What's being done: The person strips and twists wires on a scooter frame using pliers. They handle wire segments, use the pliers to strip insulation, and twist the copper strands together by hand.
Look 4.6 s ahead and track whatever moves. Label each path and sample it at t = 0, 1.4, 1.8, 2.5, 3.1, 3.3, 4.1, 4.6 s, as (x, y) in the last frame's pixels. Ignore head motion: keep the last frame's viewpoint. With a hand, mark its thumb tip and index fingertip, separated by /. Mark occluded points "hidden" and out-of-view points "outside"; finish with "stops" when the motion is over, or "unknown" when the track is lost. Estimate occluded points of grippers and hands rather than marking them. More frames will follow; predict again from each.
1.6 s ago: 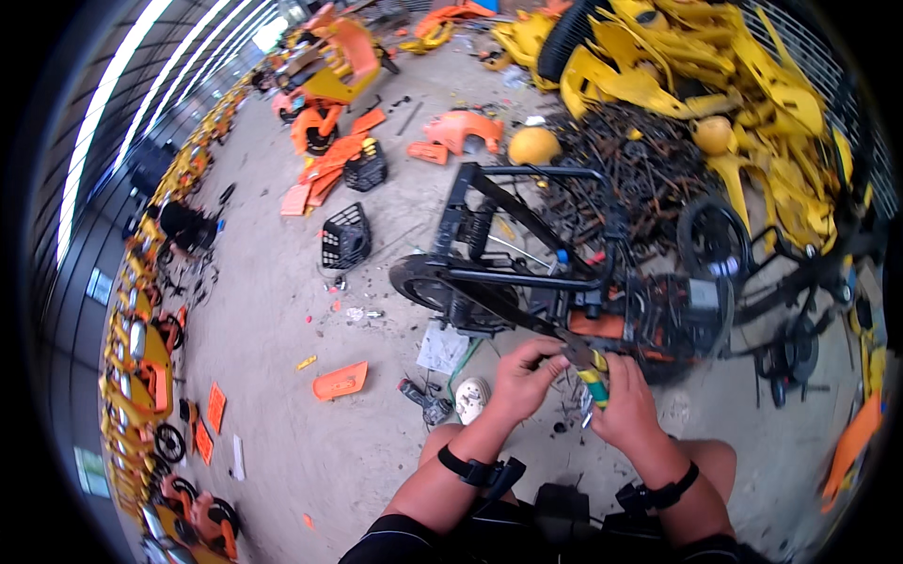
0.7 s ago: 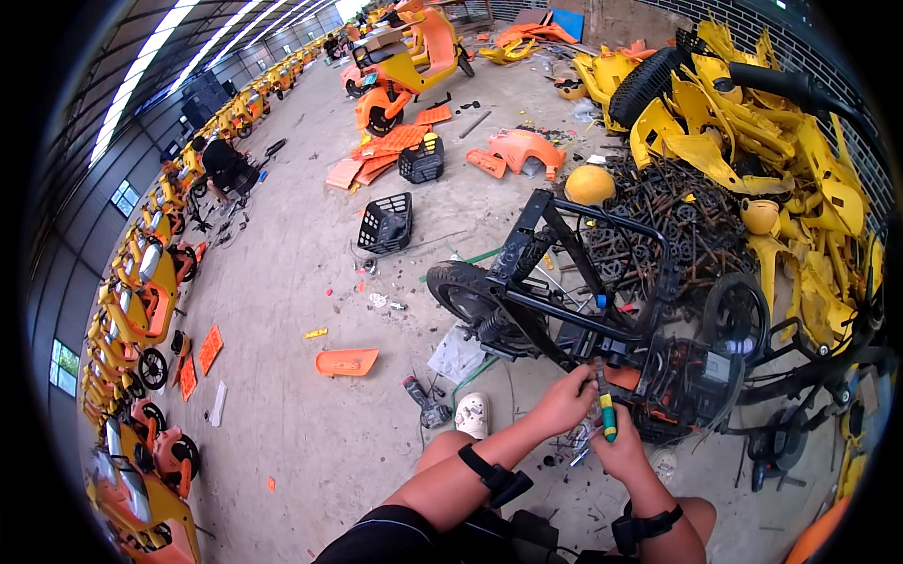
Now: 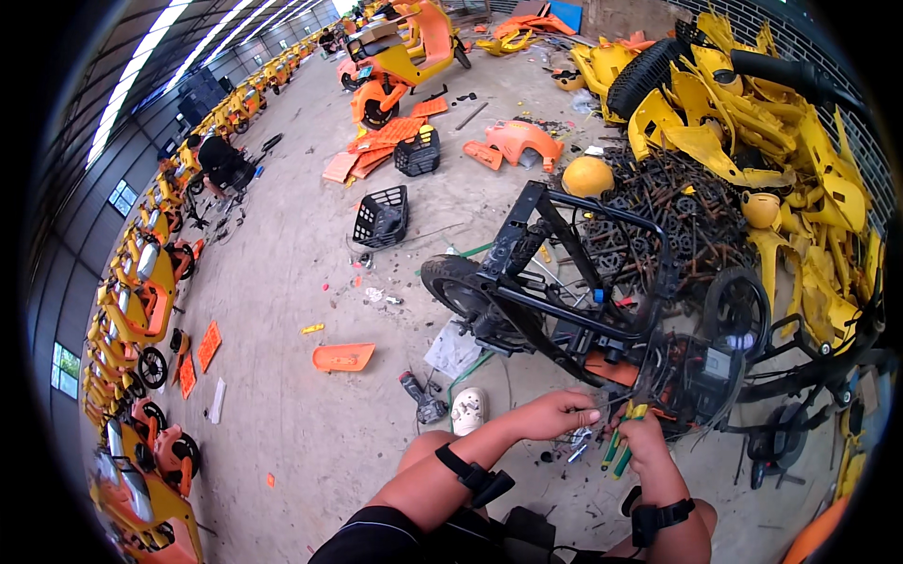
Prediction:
pliers with green and yellow handles: (629, 417) (588, 457) (612, 446) (579, 449) (586, 451) (584, 450) (586, 449) (652, 438)
thin gray wire segment: (595, 409) (549, 423) (519, 402) (547, 435) (570, 439) (569, 438) (550, 432) (450, 380)
left hand: (596, 414)/(593, 416) (515, 369)/(520, 398) (490, 348)/(503, 373) (525, 367)/(535, 408) (556, 378)/(558, 421) (556, 377)/(558, 420) (545, 366)/(547, 407) (432, 346)/(441, 373)
right hand: (615, 429)/(618, 413) (587, 468)/(585, 453) (599, 456)/(601, 438) (567, 470)/(558, 447) (570, 470)/(564, 447) (568, 469)/(563, 446) (573, 464)/(571, 447) (641, 444)/(647, 427)

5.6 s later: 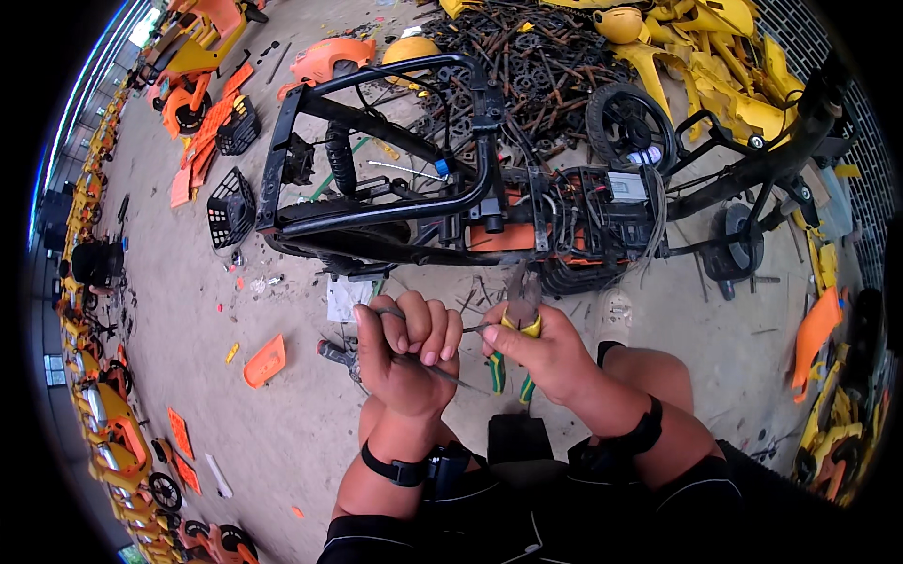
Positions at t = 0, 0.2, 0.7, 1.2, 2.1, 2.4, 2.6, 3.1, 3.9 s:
pliers with green and yellow handles: (519, 326) (520, 323) (475, 341) (452, 366) (487, 373) (489, 374) (487, 375) (492, 370) (599, 297)
thin gray wire segment: (435, 367) (438, 371) (372, 369) (406, 379) (463, 391) (469, 396) (467, 398) (463, 393) (235, 446)
left hand: (353, 300)/(394, 347) (359, 302)/(400, 353) (297, 313)/(336, 355) (313, 346)/(363, 381) (393, 387)/(422, 402) (421, 406)/(434, 412) (426, 407)/(434, 413) (438, 403)/(443, 410) (204, 399)/(239, 436)
right hand: (486, 334)/(484, 332) (491, 332)/(488, 329) (469, 365)/(447, 339) (442, 396)/(420, 366) (478, 410)/(458, 377) (482, 408)/(464, 380) (479, 409)/(463, 381) (479, 400)/(464, 374) (559, 326)/(560, 304)

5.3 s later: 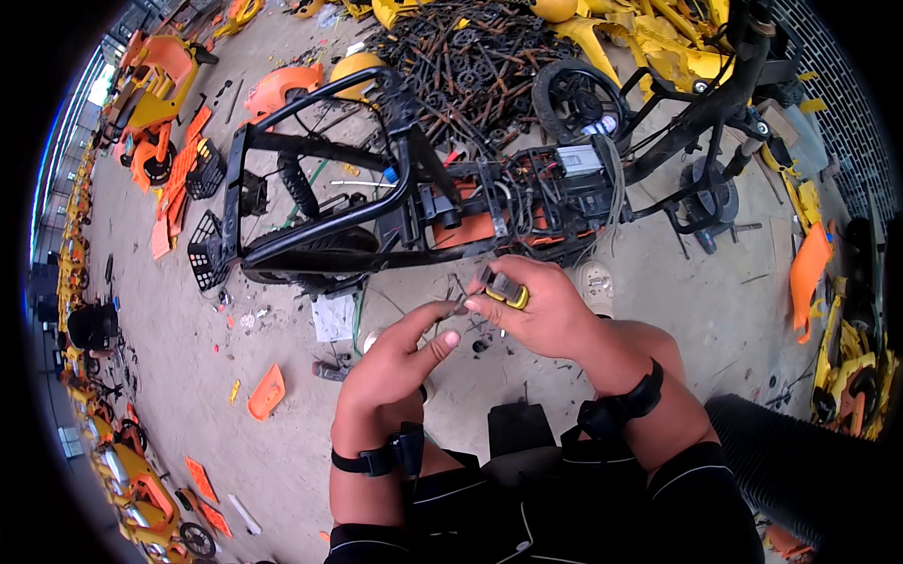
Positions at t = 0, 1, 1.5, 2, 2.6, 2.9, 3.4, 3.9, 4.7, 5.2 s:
pliers with green and yellow handles: (508, 293) (494, 300) (507, 303) (506, 301) (498, 300) (496, 293) (497, 296) (593, 212) (484, 305) (492, 300)
thin gray wire segment: (454, 309) (450, 314) (474, 314) (474, 311) (467, 309) (465, 303) (461, 301) (387, 307) (451, 298) (456, 298)
left hand: (453, 331)/(458, 321) (448, 321)/(456, 309) (467, 321)/(473, 303) (470, 318)/(481, 302) (462, 320)/(469, 304) (462, 314)/(469, 302) (470, 303)/(465, 301) (399, 310)/(400, 309) (454, 304)/(451, 294) (464, 297)/(459, 290)
right hand: (470, 306)/(478, 286) (501, 315)/(484, 270) (526, 308)/(506, 259) (521, 300)/(515, 260) (507, 302)/(507, 266) (508, 295)/(503, 270) (501, 305)/(494, 285) (561, 232)/(558, 221) (476, 325)/(462, 303) (483, 320)/(472, 290)

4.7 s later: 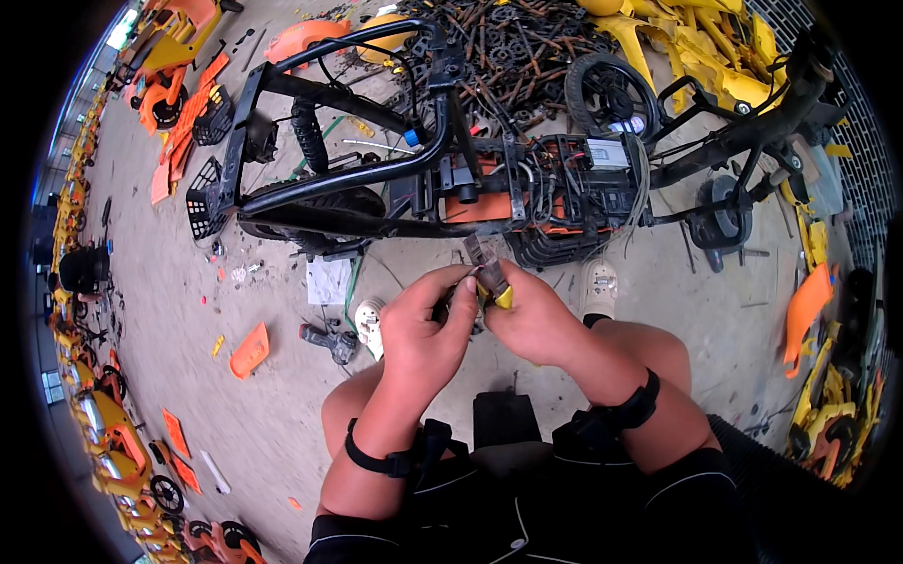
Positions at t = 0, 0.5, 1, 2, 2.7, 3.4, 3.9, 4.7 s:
pliers with green and yellow handles: (498, 289) (507, 285) (510, 279) (509, 266) (505, 275) (516, 282) (582, 235) (500, 269)
thin gray wire segment: (467, 278) (473, 278) (478, 271) (471, 277) (467, 282) (489, 276) (436, 278) (456, 258)
left hand: (470, 285)/(468, 273) (482, 278)/(478, 270) (485, 277)/(481, 262) (481, 284)/(479, 266) (475, 289)/(474, 278) (493, 285)/(488, 275) (439, 286)/(440, 278) (467, 258)/(457, 248)
right hand: (487, 310)/(474, 283) (495, 305)/(486, 272) (504, 292)/(500, 248) (520, 280)/(518, 235) (518, 280)/(521, 262) (511, 288)/(522, 267) (539, 229)/(553, 237) (468, 278)/(465, 260)

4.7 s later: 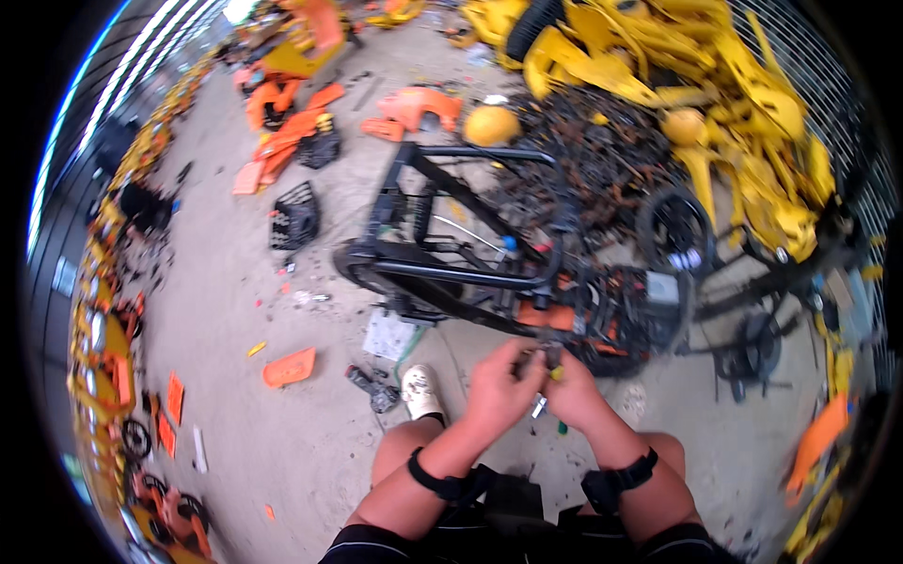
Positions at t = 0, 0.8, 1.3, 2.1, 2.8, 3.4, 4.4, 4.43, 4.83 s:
pliers with green and yellow handles: (556, 371) (573, 374) (500, 379) (555, 350) (564, 347) (567, 347) (553, 356) (553, 357) (548, 364)
thin gray wire segment: (531, 355) (549, 333) (484, 334) (488, 321) (527, 344) (532, 337) (516, 350) stops
left hand: (539, 358)/(532, 348) (568, 336)/(563, 329) (500, 336)/(504, 331) (489, 317)/(501, 311) (533, 349)/(539, 334) (534, 341)/(543, 328) (519, 354)/(524, 347) (521, 354)/(526, 347) (521, 358)/(518, 353)
right hand: (530, 372)/(530, 358) (563, 390)/(554, 375) (501, 413)/(478, 396) (554, 387)/(539, 356) (574, 379)/(587, 319) (575, 379)/(591, 320) (570, 375)/(575, 341) (571, 375)/(575, 341) (559, 390)/(559, 350)

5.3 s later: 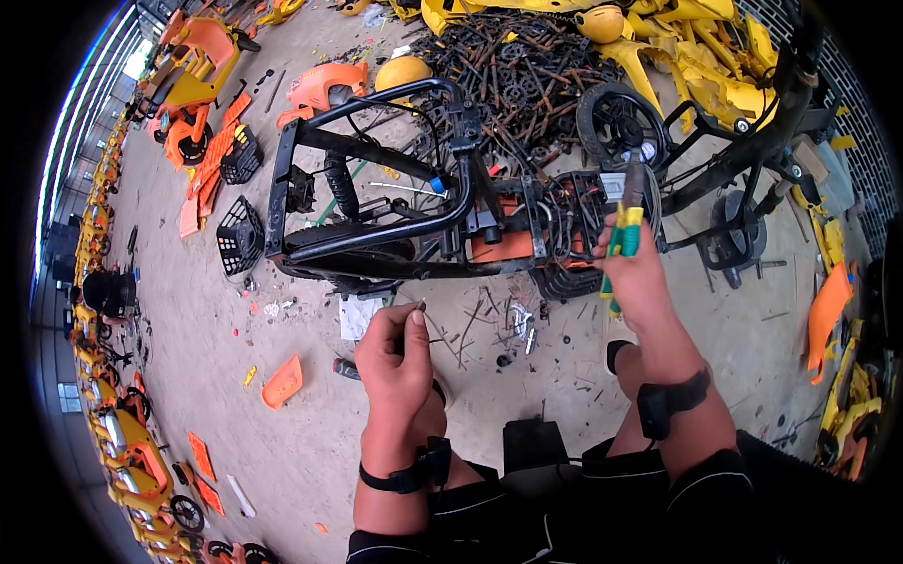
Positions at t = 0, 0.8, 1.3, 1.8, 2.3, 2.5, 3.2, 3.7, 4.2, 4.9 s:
pliers with green and yellow handles: (628, 219) (511, 322) (519, 314) (522, 311) (524, 303) (522, 305) (517, 310) (516, 313) (520, 309) (516, 304)
thin gray wire segment: (418, 307) (394, 333) (398, 325) (393, 323) (489, 279) (473, 289) (457, 309) (464, 351) (469, 364) (465, 364)
left hand: (423, 311)/(426, 307) (479, 303)/(473, 290) (483, 297)/(479, 285) (481, 293)/(486, 283) (484, 286)/(484, 275) (490, 282)/(482, 275) (491, 287)/(483, 286) (488, 290)/(480, 289) (491, 287)/(484, 289) (473, 286)/(477, 284)
right hand: (593, 275)/(591, 232) (524, 366)/(501, 327) (533, 355)/(511, 323) (536, 350)/(513, 308) (535, 343)/(516, 296) (530, 344)/(511, 297) (522, 354)/(501, 305) (524, 350)/(505, 304) (524, 337)/(506, 302) (523, 344)/(495, 302)

